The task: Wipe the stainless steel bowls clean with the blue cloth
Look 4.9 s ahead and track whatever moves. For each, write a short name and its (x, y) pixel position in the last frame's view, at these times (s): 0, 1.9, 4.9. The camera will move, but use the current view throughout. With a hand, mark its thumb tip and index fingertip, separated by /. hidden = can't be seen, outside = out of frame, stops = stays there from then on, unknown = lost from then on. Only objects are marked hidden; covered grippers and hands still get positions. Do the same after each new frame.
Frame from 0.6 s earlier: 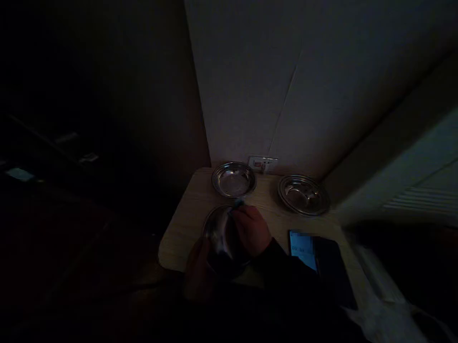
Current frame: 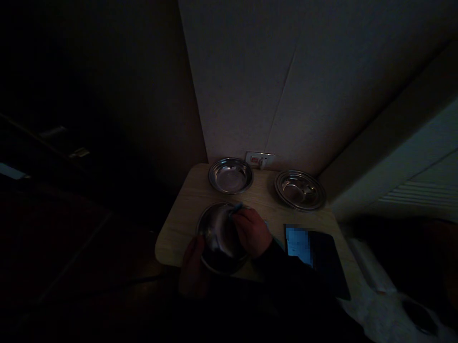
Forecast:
blue cloth: (235, 211) (247, 205) (242, 211)
left hand: (202, 239)/(208, 231) (202, 248)/(202, 238) (211, 242)/(211, 236)
right hand: (234, 230)/(226, 228) (251, 201)/(246, 201) (235, 226)/(229, 221)

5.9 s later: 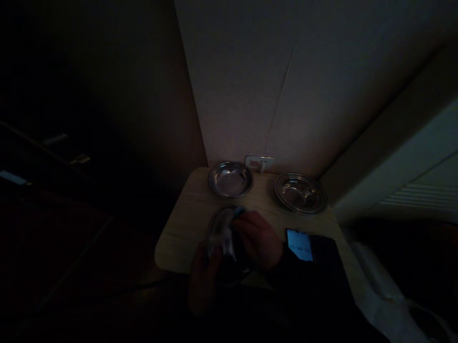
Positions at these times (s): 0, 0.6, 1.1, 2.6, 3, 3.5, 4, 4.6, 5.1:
deep stainless steel bowl: (226, 242) (227, 246) hidden hidden (220, 235) (218, 247) (221, 241) (226, 238) (229, 236)
blue cloth: (238, 215) (239, 219) (244, 222) (261, 231) (262, 237) (248, 230) (243, 222) (240, 213) (241, 210)
right hand: (238, 226)/(227, 223) (238, 231)/(227, 228) (232, 235)/(223, 232) (267, 218)/(262, 215) (272, 215)/(268, 213) (240, 238)/(234, 231) (233, 237)/(225, 231) (236, 237)/(223, 230) (239, 234)/(227, 228)

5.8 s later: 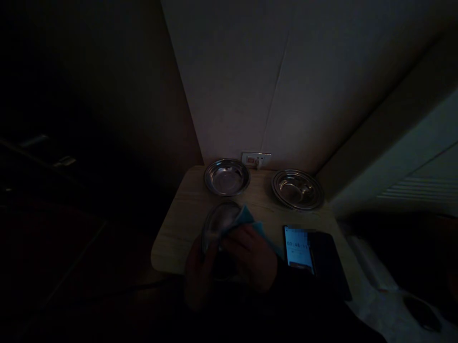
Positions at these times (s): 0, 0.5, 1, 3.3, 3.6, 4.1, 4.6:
deep stainless steel bowl: (222, 236) (218, 227) (217, 227) (211, 245) (211, 245) (213, 238) (213, 236)
blue cloth: (245, 223) (249, 214) (237, 219) (236, 223) (236, 224) (240, 224) (230, 211)
left hand: (217, 237)/(216, 231) (206, 238)/(202, 229) (211, 232)/(211, 235) (199, 236)/(199, 234) (203, 233)/(199, 227) (201, 235)/(195, 226) (209, 236)/(201, 232)
right hand: (229, 234)/(220, 231) (255, 215)/(249, 213) (224, 237)/(216, 231) (231, 234)/(225, 227) (234, 234)/(228, 228) (244, 232)/(237, 224) (221, 231)/(215, 225)

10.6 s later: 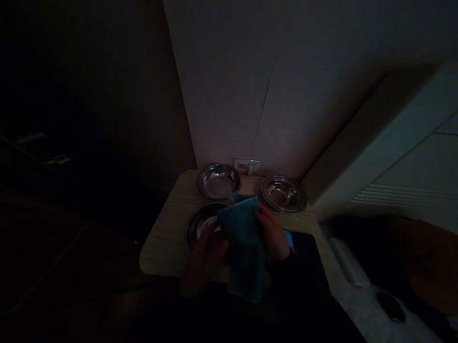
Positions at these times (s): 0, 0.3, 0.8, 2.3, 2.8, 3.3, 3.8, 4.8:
blue cloth: (244, 245) (158, 252) (133, 268) (143, 281) (150, 266) (208, 240) (211, 225) (201, 224)
left hand: (226, 239)/(222, 222) (157, 250)/(153, 242) (129, 257)/(133, 250) (118, 271)/(128, 267) (133, 251)/(152, 241) (179, 235)/(184, 234) (191, 236)/(193, 230) (181, 234)/(192, 227)
right hand: (253, 211)/(246, 202) (173, 255)/(173, 228) (147, 246)/(148, 265) (177, 250)/(180, 249) (151, 254)/(154, 251) (209, 227)/(209, 223) (213, 224)/(210, 219) (209, 230)/(197, 213)

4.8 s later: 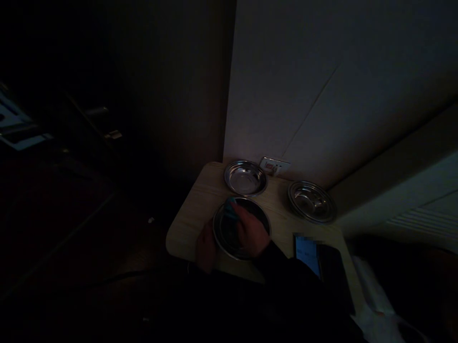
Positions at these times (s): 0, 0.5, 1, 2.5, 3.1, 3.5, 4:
deep stainless steel bowl: (241, 228) (244, 229) (246, 230) (248, 235) (249, 233) (245, 238) (249, 239)
blue cloth: (230, 217) (224, 213) (224, 235) (236, 226) (244, 219) (250, 236) (245, 225)
right hand: (237, 224)/(226, 206) (226, 229)/(217, 214) (230, 251)/(216, 238) (232, 245)/(223, 235) (237, 233)/(229, 222) (250, 243)/(249, 243) (245, 236)/(238, 222)

